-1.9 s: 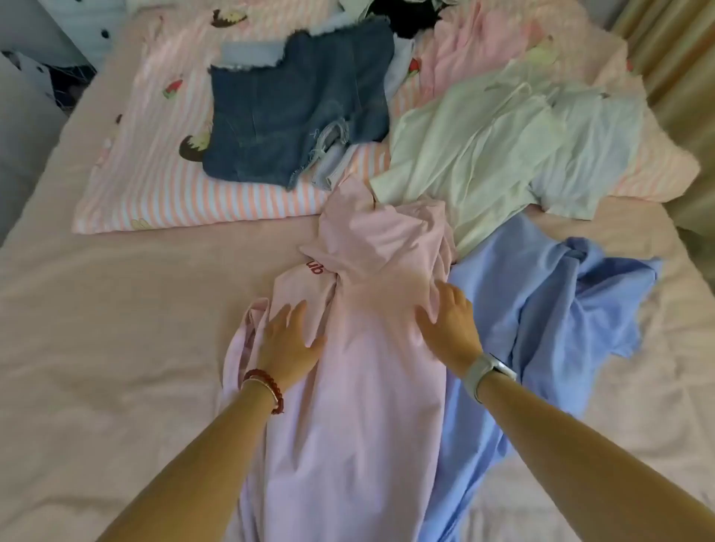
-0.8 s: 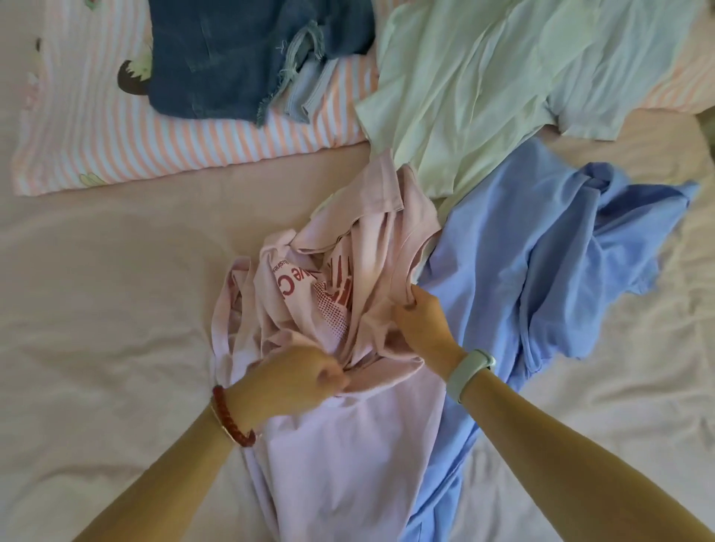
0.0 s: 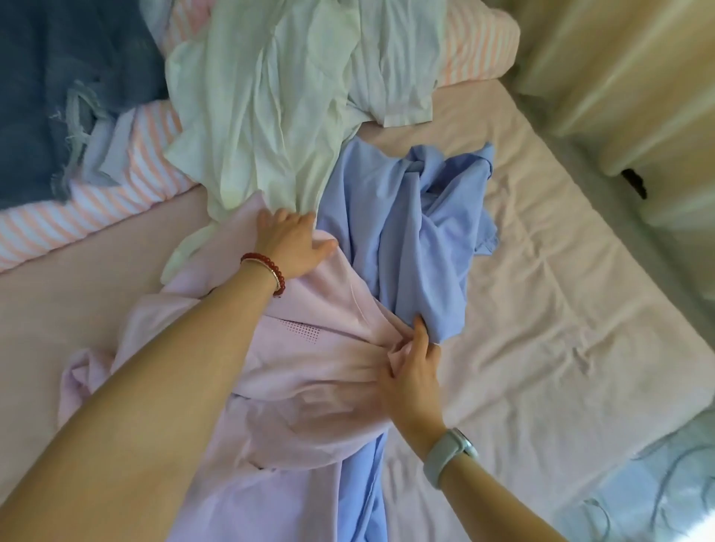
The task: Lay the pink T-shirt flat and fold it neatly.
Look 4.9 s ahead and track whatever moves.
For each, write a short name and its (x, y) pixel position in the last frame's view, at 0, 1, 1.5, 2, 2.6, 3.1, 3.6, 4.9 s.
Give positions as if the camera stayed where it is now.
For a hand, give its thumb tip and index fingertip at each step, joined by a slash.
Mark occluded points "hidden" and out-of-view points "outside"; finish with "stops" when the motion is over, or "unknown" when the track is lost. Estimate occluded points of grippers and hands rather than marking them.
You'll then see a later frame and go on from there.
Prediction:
pink T-shirt with red print: (290, 374) hidden hidden outside outside outside outside outside

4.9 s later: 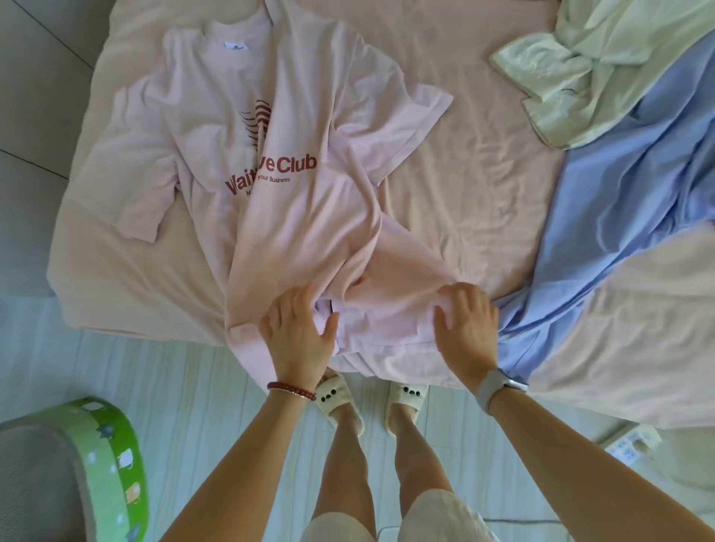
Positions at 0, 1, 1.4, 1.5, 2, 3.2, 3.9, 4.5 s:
pink T-shirt with red print: (296, 212) (292, 211) (349, 211) (352, 214) (342, 220) (305, 227) (335, 227) (349, 184)
left hand: (327, 317)/(310, 296) (341, 299)/(344, 301) (439, 322)/(442, 303) (415, 321)/(418, 304) (271, 359)/(241, 353) (238, 356)/(228, 334) (361, 103)/(356, 85) (408, 51)/(408, 18)
right hand: (439, 311)/(442, 292) (479, 269)/(472, 261) (594, 255)/(601, 243) (558, 280)/(568, 247) (379, 351)/(364, 311) (349, 331)/(345, 308) (441, 102)/(459, 97) outside

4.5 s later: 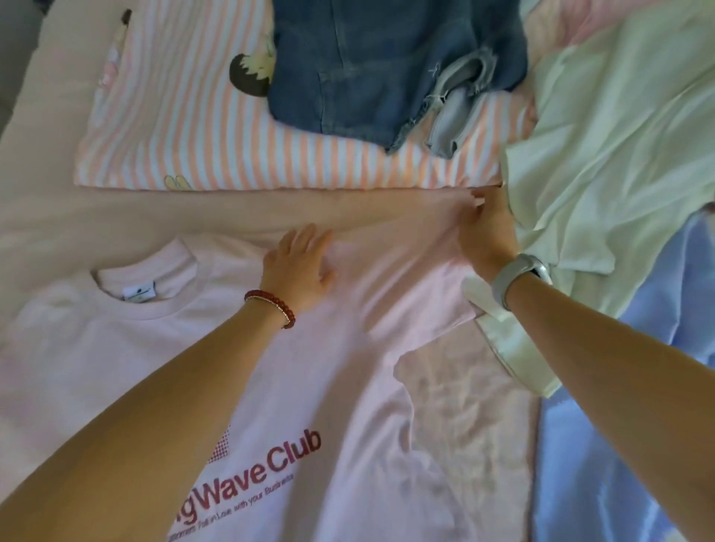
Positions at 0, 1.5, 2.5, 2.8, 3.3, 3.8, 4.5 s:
pink T-shirt with red print: (268, 458) (251, 491) (253, 479) (239, 495) (225, 513) outside outside
left hand: (332, 270)/(327, 228) (258, 244)/(272, 254) (287, 227)/(285, 227) (278, 307)/(257, 278) (322, 449)/(305, 402) outside outside
right hand: (464, 202)/(473, 190) (339, 388)/(318, 373) (427, 364)/(425, 359) (355, 423)/(342, 388) outside/(482, 531) outside outside

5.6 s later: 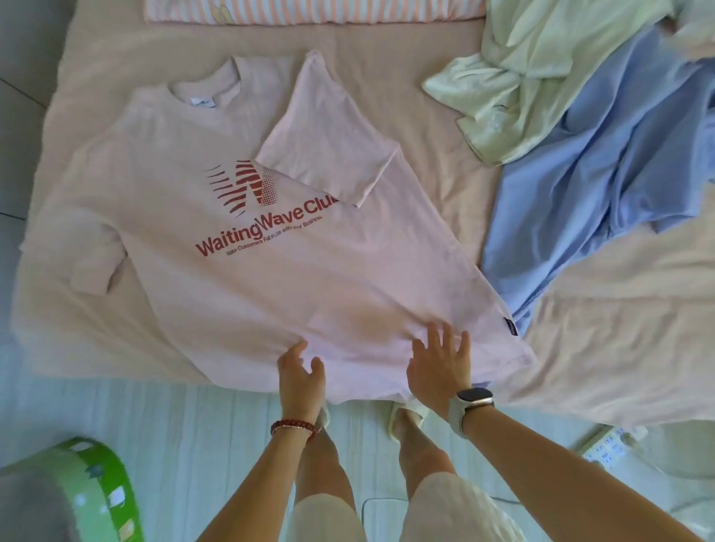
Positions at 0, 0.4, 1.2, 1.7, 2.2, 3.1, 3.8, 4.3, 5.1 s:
pink T-shirt with red print: (290, 246) (277, 245) (272, 244) (254, 240) (202, 226) (208, 220) (231, 218) (250, 226) (249, 218)
left hand: (312, 356)/(303, 338) (214, 358)/(208, 355) (206, 393)/(210, 407) (131, 328)/(133, 325) (19, 258)/(10, 254) (98, 171)/(101, 148) (135, 155)/(139, 136) (176, 240)/(186, 218) (183, 150)/(173, 123)
right hand: (413, 355)/(413, 331) (265, 344)/(250, 311) (263, 408)/(241, 373) (195, 318)/(183, 305) (129, 246)/(117, 220) (170, 208)/(179, 212) (209, 211)/(220, 187) (207, 249)/(203, 238) (242, 109)/(234, 90)

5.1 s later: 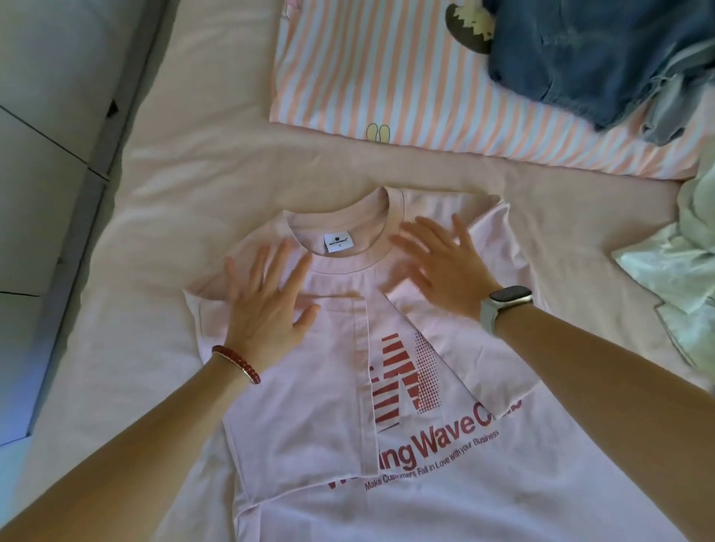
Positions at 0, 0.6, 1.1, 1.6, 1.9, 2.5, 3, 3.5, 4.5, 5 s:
pink T-shirt with red print: (419, 436) (417, 426) (486, 531) outside outside outside (533, 432) (517, 462) (464, 460) (462, 455)
left hand: (314, 304)/(301, 262) (257, 231)/(241, 237) (334, 525)/(328, 507) outside (322, 463)/(295, 429) (294, 463)/(277, 449) (298, 241)/(296, 213) outside/(321, 507) (265, 344)/(267, 351) (279, 343)/(271, 321)
right hand: (405, 265)/(393, 235) (441, 207)/(450, 203) (571, 384)/(545, 374) (595, 497)/(563, 478) (518, 367)/(499, 336) (542, 353)/(538, 339) outside outside/(687, 477) (516, 449)/(515, 399) (583, 410)/(576, 380)

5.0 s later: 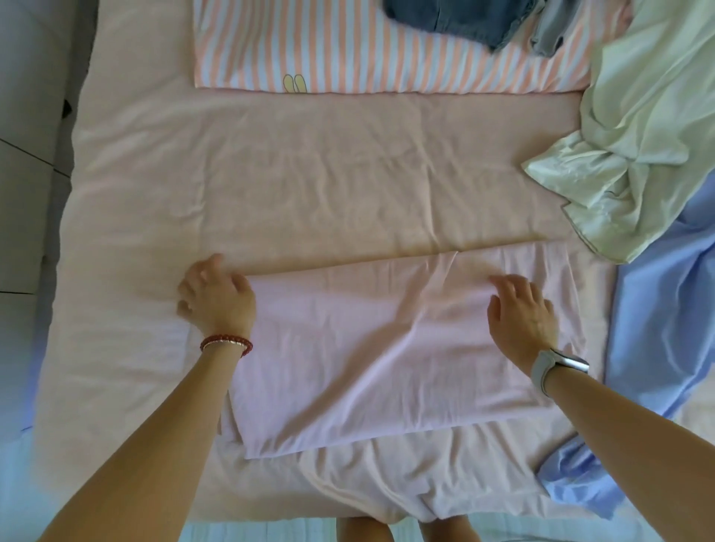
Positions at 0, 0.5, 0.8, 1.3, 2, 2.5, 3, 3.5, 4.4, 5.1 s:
pink T-shirt with red print: (397, 346) (411, 345) (417, 340) (412, 338) (425, 340) (422, 340) (416, 339) (419, 339) (417, 336) (407, 339)
left hand: (230, 277)/(222, 262) (319, 260)/(312, 269) (390, 286)/(377, 262) (490, 382)/(474, 350) (388, 327)/(386, 296) (300, 279)/(281, 253) (331, 319)/(317, 289) (237, 282)/(236, 285) (240, 349)/(239, 373) (325, 345)/(312, 312)
right hand: (496, 298)/(492, 276) (542, 241)/(541, 244) (579, 256)/(584, 254) (582, 354)/(586, 355) (461, 338)/(444, 308) (460, 298)/(459, 265) (397, 318)/(385, 294) (403, 308)/(400, 279) (328, 384)/(319, 352) (444, 333)/(440, 298)

